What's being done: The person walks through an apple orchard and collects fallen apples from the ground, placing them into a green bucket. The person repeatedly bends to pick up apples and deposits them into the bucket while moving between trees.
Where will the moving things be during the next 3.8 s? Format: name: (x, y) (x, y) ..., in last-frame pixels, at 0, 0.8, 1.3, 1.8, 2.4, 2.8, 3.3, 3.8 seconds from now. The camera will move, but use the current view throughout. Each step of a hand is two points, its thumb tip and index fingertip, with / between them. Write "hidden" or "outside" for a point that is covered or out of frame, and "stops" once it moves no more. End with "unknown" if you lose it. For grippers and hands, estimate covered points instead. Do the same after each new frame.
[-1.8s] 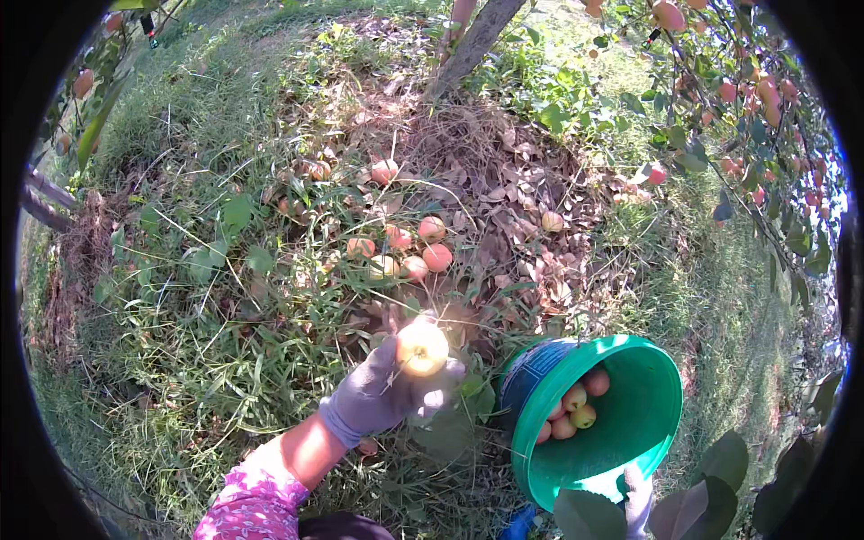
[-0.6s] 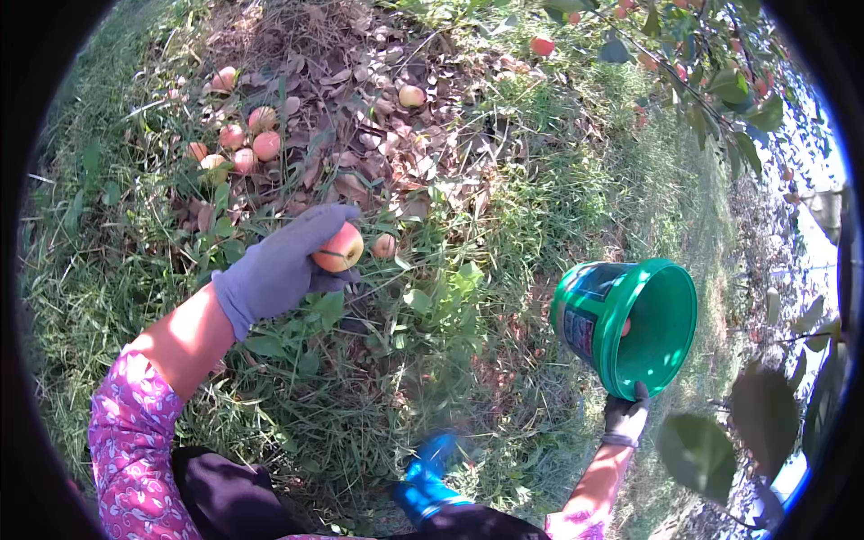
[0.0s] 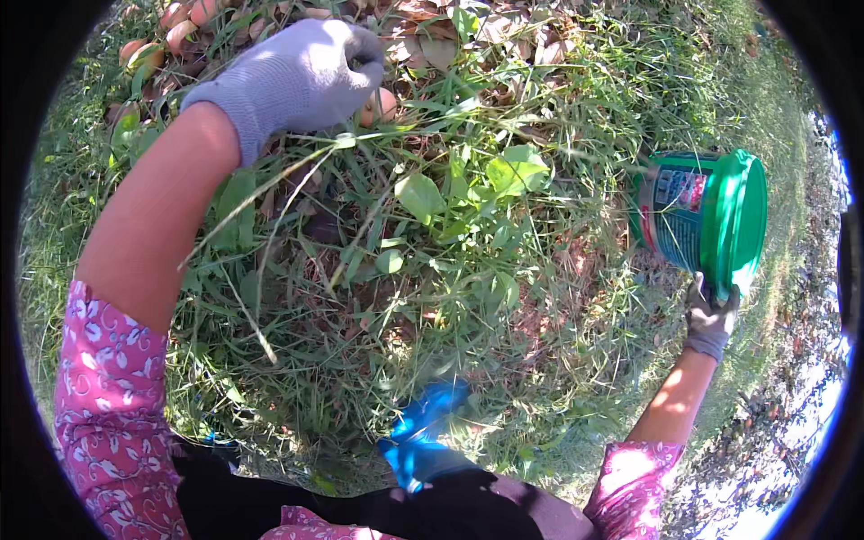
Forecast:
red-yellow apple: hidden hidden (509, 230) (745, 223) hidden hidden hidden hidden
red-yellow apple: (378, 107) (392, 121) (524, 138) (748, 177) (701, 124) (682, 105) (676, 95) (558, 36)
left hand: (377, 78)/(364, 71) (385, 158)/(385, 94) (511, 137)/(506, 130) (771, 172)/(736, 178) (711, 87)/(704, 100) (693, 80)/(679, 83) (689, 60)/(681, 97) (559, 16)/(521, 13)
right hand: (732, 281)/(719, 272) (732, 224)/(736, 213) (720, 209)/(721, 202) (721, 201)/(722, 198) (721, 207)/(723, 204) stops

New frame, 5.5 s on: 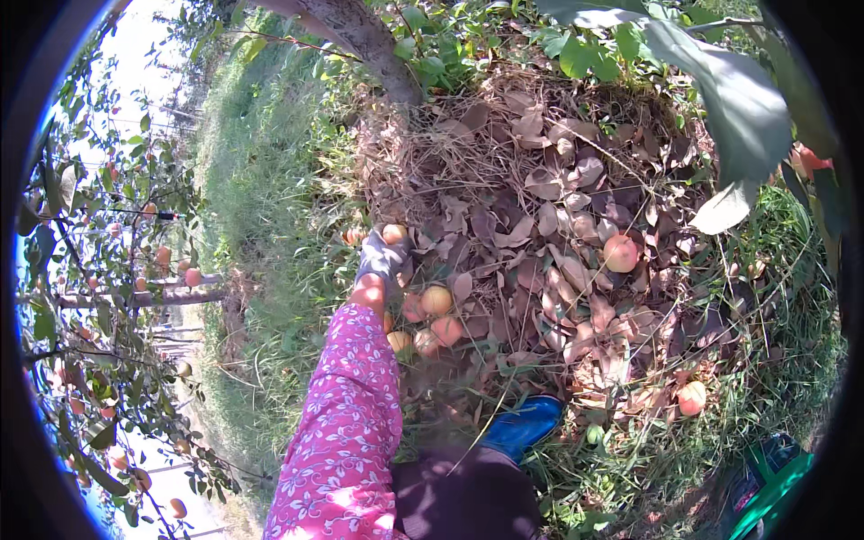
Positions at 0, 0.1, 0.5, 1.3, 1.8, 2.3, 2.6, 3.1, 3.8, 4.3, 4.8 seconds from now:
yellow-orange apple: (394, 235) (390, 241) (462, 274) (610, 337) (671, 372) stops
pink-yellow apple: (620, 254) (620, 254) (620, 254) (620, 254) (622, 252) (621, 273) (641, 342) (681, 384) stops
pale yellow blushed apple: (354, 236) (354, 236) (354, 236) (354, 236) (354, 236) (354, 236) (354, 236) (354, 236) (372, 241) (383, 235) (406, 217)
left hand: (408, 238)/(390, 232) (398, 246)/(381, 237) (435, 284)/(471, 257) (604, 331)/(617, 348) (626, 260)/(609, 225) (594, 266)/(626, 258) (636, 327)/(646, 320) (371, 205)/(375, 194) (378, 235)/(364, 244) (392, 230)/(375, 228) (419, 220)/(389, 197)

